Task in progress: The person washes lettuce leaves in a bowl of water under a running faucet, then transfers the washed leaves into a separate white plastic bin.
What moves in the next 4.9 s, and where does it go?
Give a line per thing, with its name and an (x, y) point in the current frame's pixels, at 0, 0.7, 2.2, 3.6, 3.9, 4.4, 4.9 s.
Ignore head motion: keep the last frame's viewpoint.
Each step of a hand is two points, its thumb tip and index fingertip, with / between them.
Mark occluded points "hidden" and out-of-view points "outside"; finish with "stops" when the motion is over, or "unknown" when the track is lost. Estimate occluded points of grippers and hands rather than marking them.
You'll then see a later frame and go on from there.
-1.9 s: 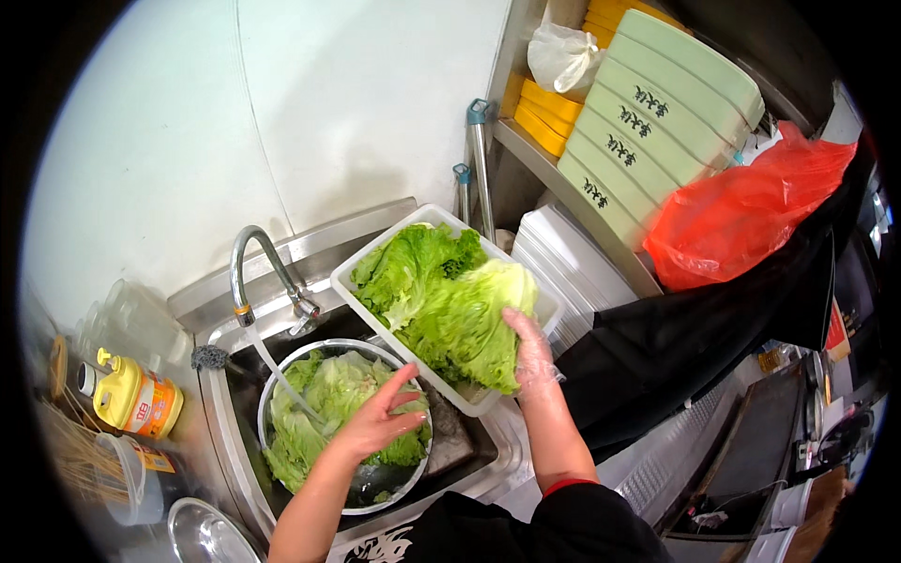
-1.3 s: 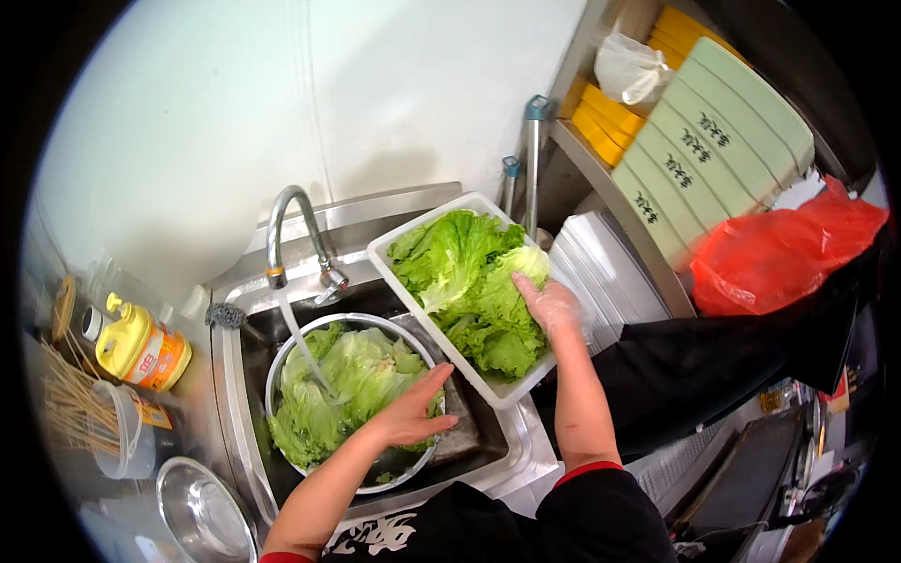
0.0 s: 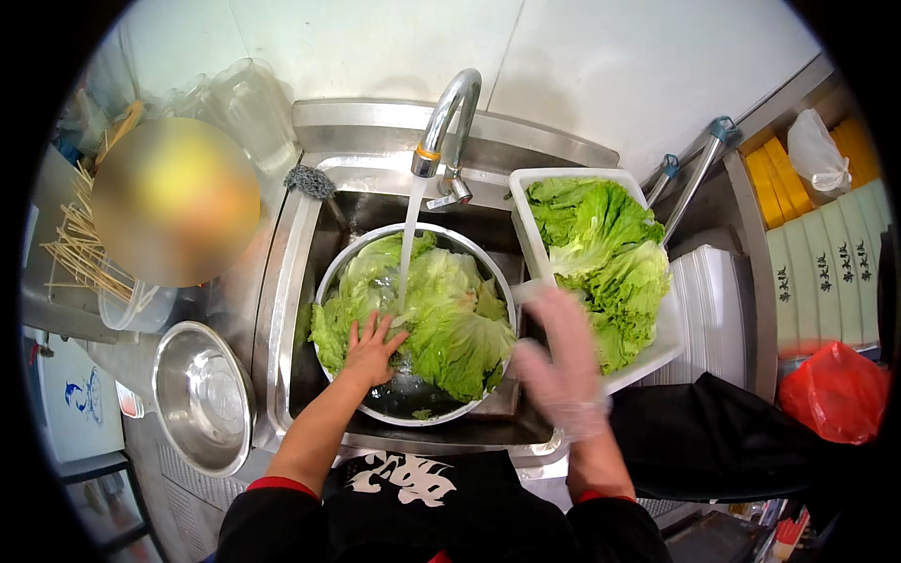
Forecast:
large bunch of green lettuce leaves: (429, 303) (416, 302) (411, 306) (391, 309) (392, 305) (400, 305) (400, 293)
left hand: (394, 370)/(403, 333) (402, 317)/(397, 288) (379, 290)/(388, 286) (367, 284)/(393, 286) (362, 278)/(389, 280) (408, 242)/(402, 249) (362, 259)/(408, 265)
right hand: (522, 344)/(539, 297) (430, 329)/(440, 301) (451, 286)/(440, 261) (412, 292)/(414, 254) (417, 271)/(413, 232) (403, 284)/(406, 252) (409, 266)/(414, 239)

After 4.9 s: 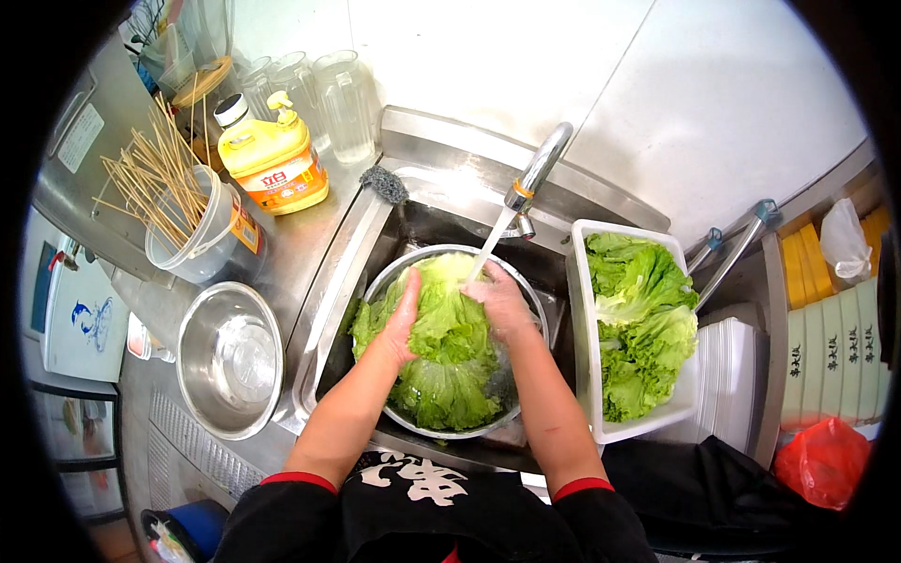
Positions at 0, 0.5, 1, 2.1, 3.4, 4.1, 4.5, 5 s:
large bunch of green lettuce leaves: (448, 310) (443, 312) (461, 295) (451, 318) (515, 342) (505, 332) stops
left hand: (420, 270)/(460, 285) (430, 281)/(447, 285) (448, 259)/(473, 277) (422, 312)/(436, 311) (464, 331)/(460, 308) (459, 322)/(453, 313) (452, 307)/(453, 305) (443, 307)/(448, 316)
right hand: (462, 286)/(470, 263) (455, 314)/(460, 289) (476, 310)/(480, 281) (509, 320)/(516, 304) (547, 311)/(524, 298) (544, 305)/(545, 295) (539, 302)/(546, 289) (536, 305)/(543, 290)

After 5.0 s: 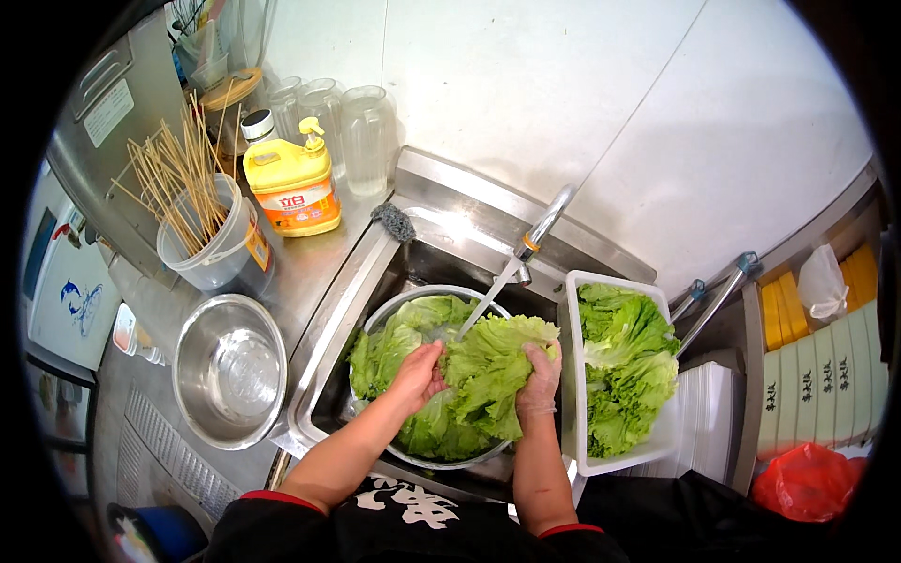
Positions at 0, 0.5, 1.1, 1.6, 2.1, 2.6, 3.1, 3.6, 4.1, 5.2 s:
large bunch of green lettuce leaves: (496, 370) (495, 369) (503, 369) (513, 366) (510, 373) (510, 375) (520, 376) (500, 362) (456, 349) (445, 363)
left hand: (442, 344)/(446, 353) (448, 349)/(443, 349) (457, 362)/(454, 356) (448, 363)/(453, 362) (443, 364)/(446, 366) (453, 355)/(451, 353) (452, 374)/(448, 379) (482, 463)/(483, 450) (453, 316)/(451, 308) (422, 343)/(418, 321)
right hand: (530, 347)/(537, 334) (527, 347)/(535, 331) (535, 347)/(542, 331) (549, 345)/(554, 331) (547, 350)/(541, 340) (542, 350)/(535, 340) (555, 351)/(549, 339) (530, 337)/(538, 315) (470, 307)/(475, 287) (490, 368)/(481, 357)

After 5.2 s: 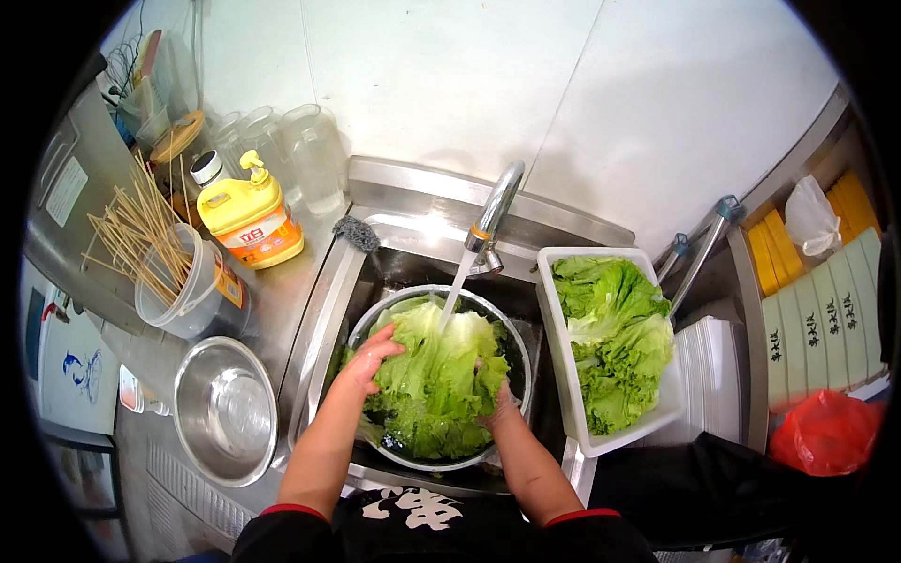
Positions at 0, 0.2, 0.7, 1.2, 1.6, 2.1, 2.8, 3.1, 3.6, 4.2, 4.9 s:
large bunch of green lettuce leaves: (436, 363) (445, 362) (429, 360) (414, 353) (444, 355) (609, 317) stops
small bunch of lettuce leaves: hidden hidden hidden hidden hidden hidden (472, 342) (472, 342) (481, 358) (479, 390) (499, 368)
left hand: (405, 349)/(400, 326) (421, 355)/(415, 329) (409, 358)/(409, 342) (413, 344)/(406, 334) (445, 339)/(449, 336) (423, 350)/(427, 352) (419, 397)/(412, 378) (416, 411)/(406, 390) (395, 332)/(392, 312) (422, 365)/(427, 349) (427, 385)/(433, 373)
right hand: (477, 362)/(467, 352) (466, 356)/(462, 351) (476, 351)/(471, 332) (437, 359)/(457, 330) (462, 356)/(490, 332) (622, 325)/(646, 324) (443, 393)/(461, 369) (430, 397)/(443, 378) (453, 375)/(453, 353) (481, 398)/(485, 391) (505, 371)/(511, 362)

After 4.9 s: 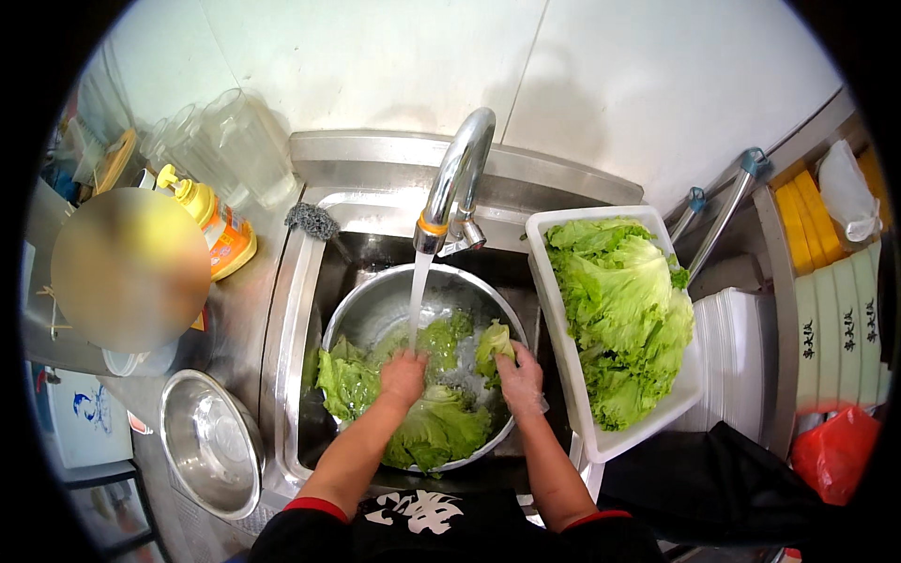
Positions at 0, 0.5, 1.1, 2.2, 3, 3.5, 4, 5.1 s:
small bunch of lettuce leaves: (493, 350) (495, 366) (485, 368) (464, 353) (426, 352) (425, 351) (448, 334) (422, 329)
left hand: (416, 373)/(423, 358) (427, 382)/(425, 374) (421, 349)/(425, 345) (387, 316)/(391, 307) (414, 308)/(407, 296) (428, 306)/(438, 311) (399, 336)/(405, 335) (405, 377)/(411, 367)
right hand: (500, 356)/(506, 343) (500, 366)/(506, 357) (492, 370)/(493, 353) (452, 329)/(451, 323) (415, 315)/(417, 297) (433, 331)/(433, 293) (470, 296)/(460, 297) (443, 295)/(438, 283)

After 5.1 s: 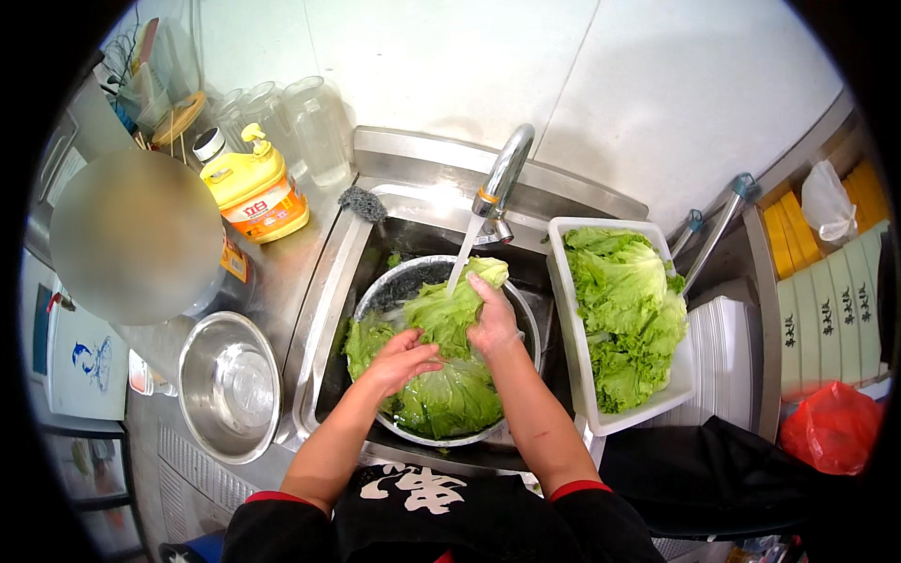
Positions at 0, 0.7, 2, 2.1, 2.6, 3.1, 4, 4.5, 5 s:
small bunch of lettuce leaves: (450, 307) (435, 303) (605, 245) (600, 251) (600, 266) (609, 259) stops
pale-stemmed lettuce leaf: hidden hidden (503, 343) (503, 343) (503, 343) (491, 330) (465, 304) (450, 315) (444, 323)
left hand: (430, 346)/(436, 340) (414, 345)/(416, 332) (417, 362)/(425, 345) (419, 365)/(427, 349) (442, 326)/(446, 319) (408, 310)/(415, 297) (453, 327)/(452, 292) (421, 329)/(416, 322) (401, 323)/(407, 317)
right hand: (473, 278)/(469, 269) (443, 299)/(447, 274) (650, 242)/(654, 235) (632, 210)/(638, 194) (607, 233)/(621, 227) (486, 334)/(498, 319) (460, 305)/(458, 301) (461, 292)/(450, 291) (463, 301)/(455, 301)

